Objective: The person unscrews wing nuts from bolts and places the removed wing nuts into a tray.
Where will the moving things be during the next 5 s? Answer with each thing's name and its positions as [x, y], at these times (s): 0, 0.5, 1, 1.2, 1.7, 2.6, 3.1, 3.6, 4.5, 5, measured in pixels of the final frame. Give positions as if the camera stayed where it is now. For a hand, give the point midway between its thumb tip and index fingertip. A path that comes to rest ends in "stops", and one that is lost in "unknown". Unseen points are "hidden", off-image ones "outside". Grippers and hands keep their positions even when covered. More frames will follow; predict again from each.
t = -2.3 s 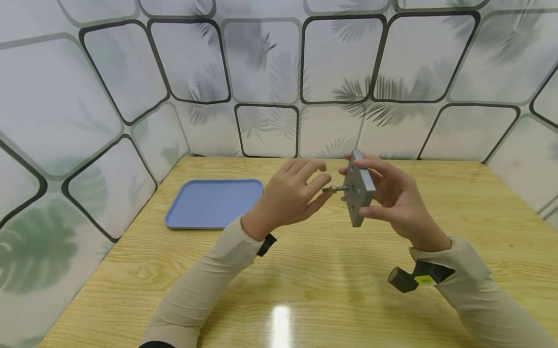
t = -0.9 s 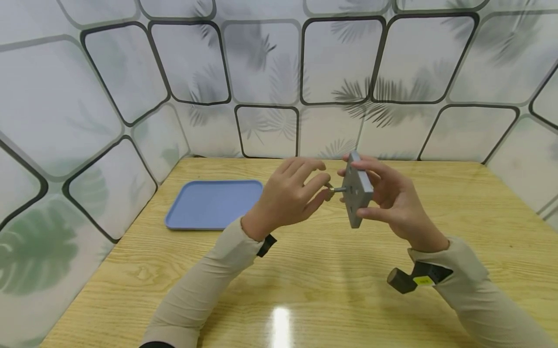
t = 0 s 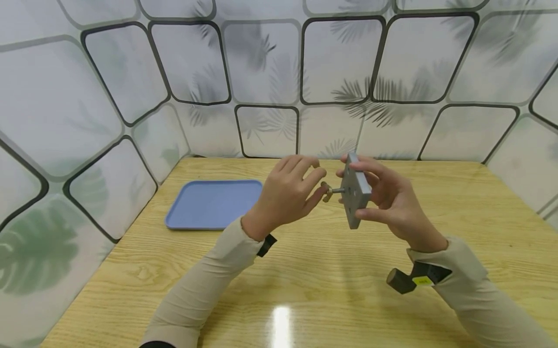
left hand: [323, 179] [327, 182] [327, 186] [326, 184] [333, 183] [330, 186] [328, 181] [329, 189] [330, 187] [327, 184]

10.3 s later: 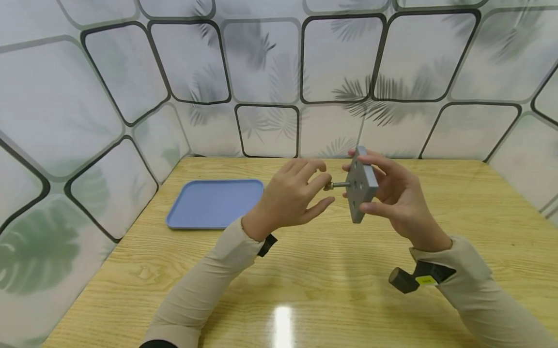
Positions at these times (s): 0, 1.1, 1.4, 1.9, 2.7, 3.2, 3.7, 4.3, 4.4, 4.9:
left hand: [329, 189] [327, 185] [324, 176] [328, 188] [327, 183] [323, 177] [327, 186] [323, 174] [326, 178] [326, 183]

